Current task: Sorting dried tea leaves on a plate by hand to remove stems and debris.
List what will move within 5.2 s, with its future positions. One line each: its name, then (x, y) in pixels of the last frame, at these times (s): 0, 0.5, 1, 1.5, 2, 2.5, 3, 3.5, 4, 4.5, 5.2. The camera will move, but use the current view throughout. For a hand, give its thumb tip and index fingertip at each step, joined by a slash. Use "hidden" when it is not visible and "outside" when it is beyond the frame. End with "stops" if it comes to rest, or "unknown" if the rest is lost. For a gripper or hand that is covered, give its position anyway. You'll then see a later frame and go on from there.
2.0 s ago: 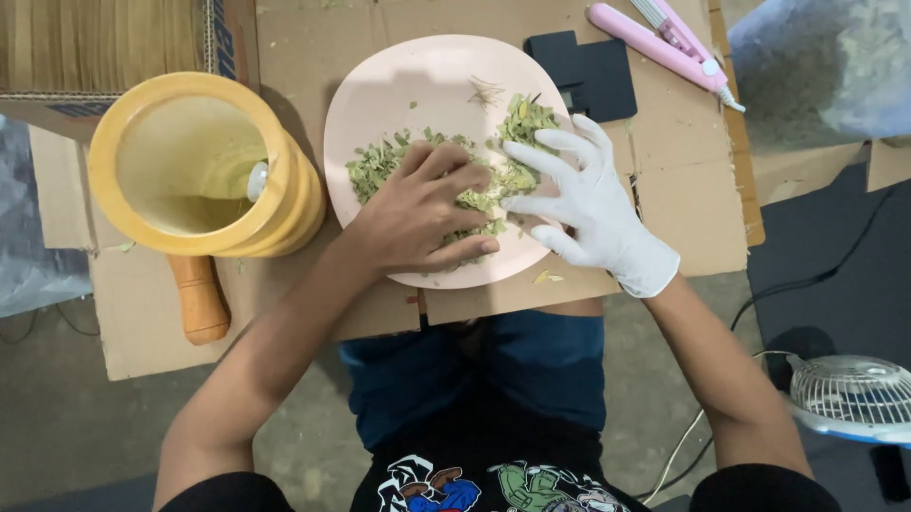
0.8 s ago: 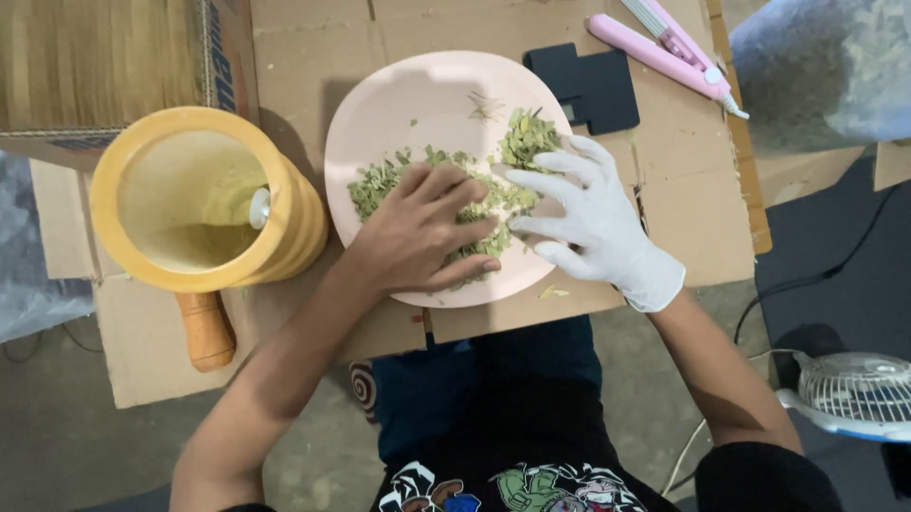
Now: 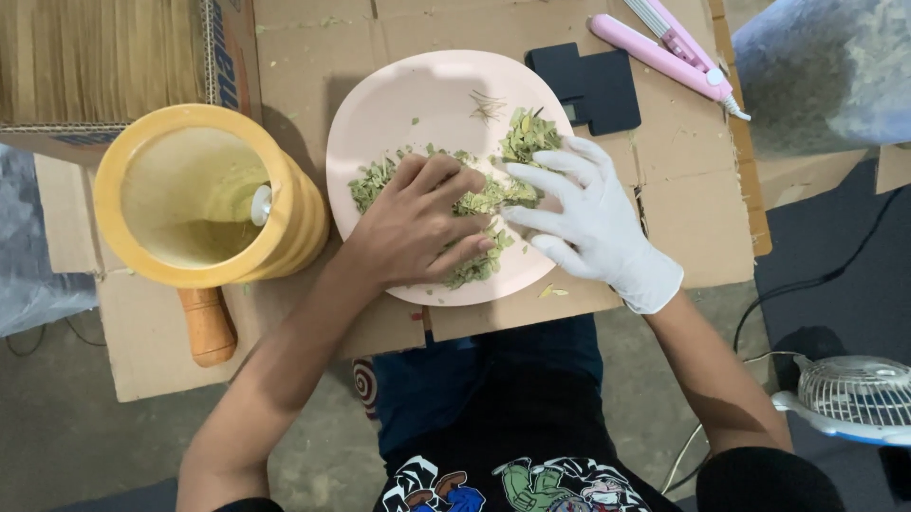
dried green tea leaves: (473, 202) (472, 205) (475, 203) (473, 204) (462, 217) (464, 224) (466, 216) stops
left hand: (493, 245)/(467, 235) (488, 238)/(461, 234) (498, 253)/(486, 224) (495, 256)/(490, 217) (483, 248)/(479, 199) (489, 233)/(465, 197) (488, 217)/(455, 187) (485, 217)/(458, 206) (476, 215)/(473, 187) (487, 231)/(481, 198) (490, 250)/(475, 213)
right hand: (531, 251)/(507, 217) (536, 241)/(504, 206) (530, 247)/(513, 213) (509, 215)/(512, 195) (495, 207)/(513, 195) (508, 156)/(522, 172) (516, 77)/(519, 80) (543, 262)/(516, 220) (534, 261)/(503, 185) (522, 256)/(493, 182) (515, 248)/(489, 187)

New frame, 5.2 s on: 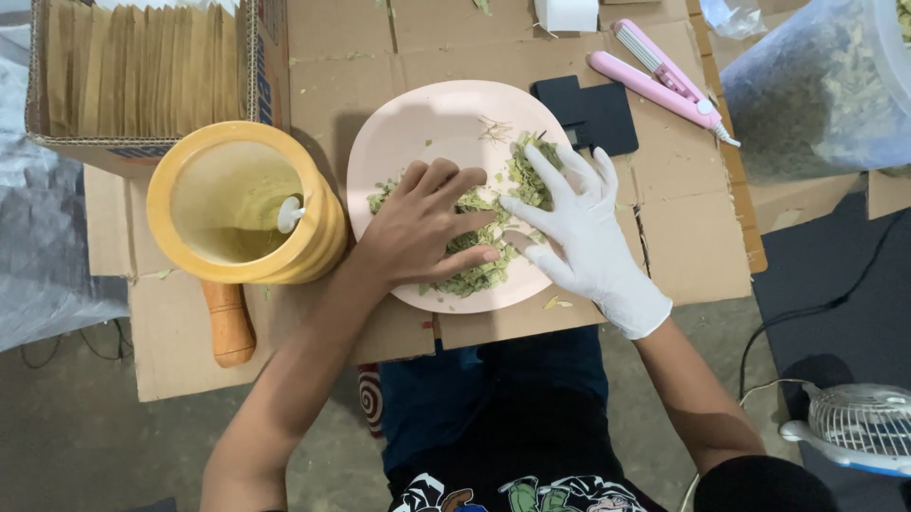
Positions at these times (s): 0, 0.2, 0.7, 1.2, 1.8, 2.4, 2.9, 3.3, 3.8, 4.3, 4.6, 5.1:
left hand: (497, 258)/(484, 226) (499, 263)/(487, 226) (503, 265)/(496, 226) (501, 261)/(489, 228) (501, 259)/(491, 223) (502, 260)/(481, 225) (492, 245)/(472, 209) (492, 244)/(470, 205) (492, 236)/(462, 203) (496, 230)/(460, 209) (494, 234)/(466, 210) (488, 221)/(467, 211)
right hand: (521, 256)/(497, 202) (525, 260)/(499, 201) (522, 264)/(507, 216) (519, 269)/(505, 222) (520, 259)/(506, 212) (536, 226)/(528, 201) (495, 220)/(503, 198) (483, 213)/(505, 197) (505, 138)/(520, 133) (516, 98)/(516, 95) (525, 146)/(522, 140) (562, 281)/(516, 233)

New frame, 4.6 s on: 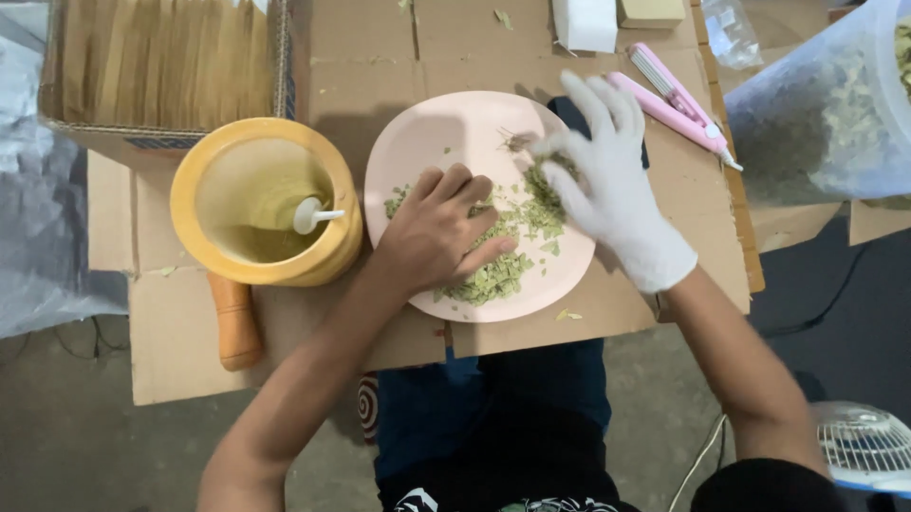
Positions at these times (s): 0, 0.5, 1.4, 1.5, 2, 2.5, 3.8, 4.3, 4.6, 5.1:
dried green tea leaves: (491, 239) (491, 240) (491, 224) (493, 221) (500, 229) (501, 225) (502, 215) (492, 222) stops
left hand: (514, 245)/(485, 220) (511, 232)/(485, 221) (516, 252)/(499, 227) (520, 265)/(501, 240) (527, 279)/(506, 258) (527, 275)/(516, 247) (530, 283)/(520, 226) (528, 284)/(513, 226) (529, 283)/(516, 221) (529, 293)/(509, 232)
right hand: (549, 161)/(545, 154) (582, 295)/(534, 245) (554, 299)/(527, 246) (552, 298)/(531, 252) (549, 297)/(533, 256) (549, 286)/(539, 239) (546, 288)/(543, 216) (543, 285)/(545, 208) (541, 293)/(536, 219) (537, 284)/(536, 218)

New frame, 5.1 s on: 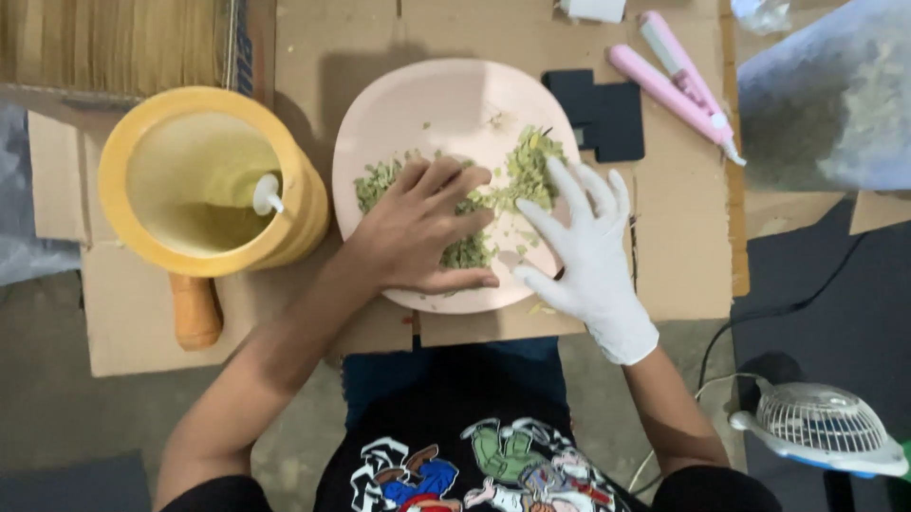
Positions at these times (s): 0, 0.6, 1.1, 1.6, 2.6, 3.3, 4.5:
left hand: (500, 286)/(486, 218) (487, 256)/(466, 210) (487, 244)/(470, 212) (489, 261)/(480, 212) (484, 255)/(472, 211) (496, 276)/(489, 211) (496, 258)/(500, 198)
right hand: (510, 277)/(515, 204) (526, 285)/(511, 200) (496, 318)/(479, 233) (510, 290)/(493, 213) (520, 293)/(500, 206) (545, 298)/(510, 218) (517, 288)/(502, 208)

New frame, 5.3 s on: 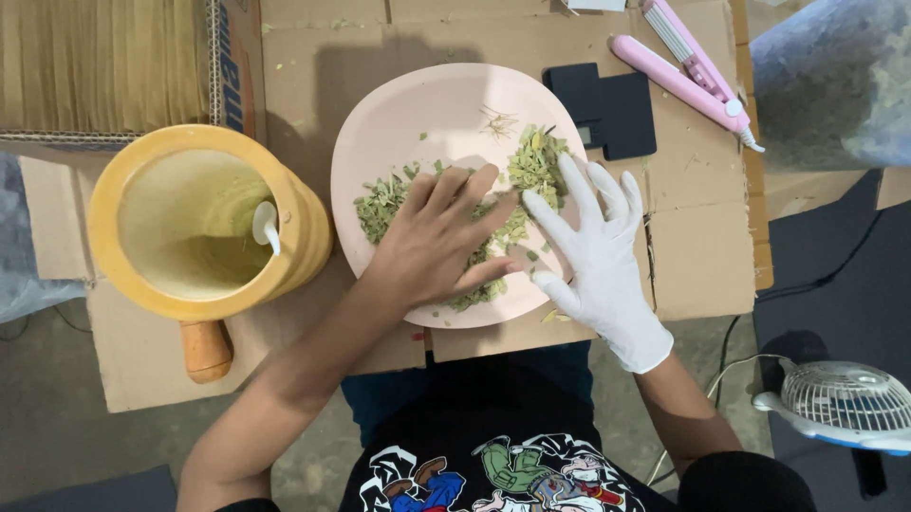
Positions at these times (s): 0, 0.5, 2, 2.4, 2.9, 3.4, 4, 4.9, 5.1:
dried green tea leaves: (473, 228) (471, 235) (471, 234) (471, 234) (471, 234) (465, 239) (466, 237) (457, 239) (458, 240)
left hand: (518, 270)/(518, 196) (498, 269)/(489, 214) (498, 285)/(478, 230) (493, 265)/(480, 213) (496, 273)/(483, 224) (483, 250)/(461, 208) (490, 262)/(467, 205) (485, 245)/(468, 182) (485, 245)/(467, 182)
right hand: (531, 283)/(522, 196) (521, 304)/(503, 209) (501, 303)/(493, 205) (511, 303)/(502, 207) (503, 297)/(498, 204) (505, 299)/(493, 202) (504, 297)/(493, 202) (479, 232)/(479, 157) (485, 213)/(488, 137)

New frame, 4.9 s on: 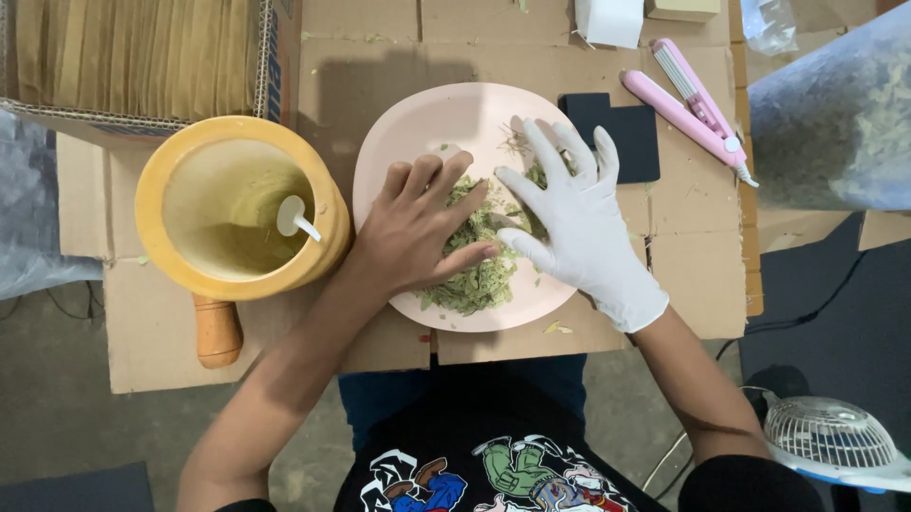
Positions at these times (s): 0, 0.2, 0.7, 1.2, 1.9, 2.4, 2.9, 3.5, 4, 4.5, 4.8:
left hand: (499, 251)/(484, 192) (499, 251)/(484, 192) (502, 254)/(482, 195) (502, 256)/(481, 194) (499, 252)/(466, 201) (495, 263)/(484, 224) (491, 243)/(469, 212) (504, 278)/(497, 242) (502, 271)/(501, 232) (496, 317)/(500, 245) (487, 333)/(487, 248)
right hand: (494, 238)/(497, 170) (501, 221)/(508, 152) (492, 218)/(504, 155) (499, 209)/(511, 149) (510, 285)/(516, 216) (482, 258)/(487, 183) (485, 292)/(496, 212) (514, 308)/(523, 224) (522, 343)/(513, 236) (537, 313)/(542, 216) (549, 296)/(542, 215)

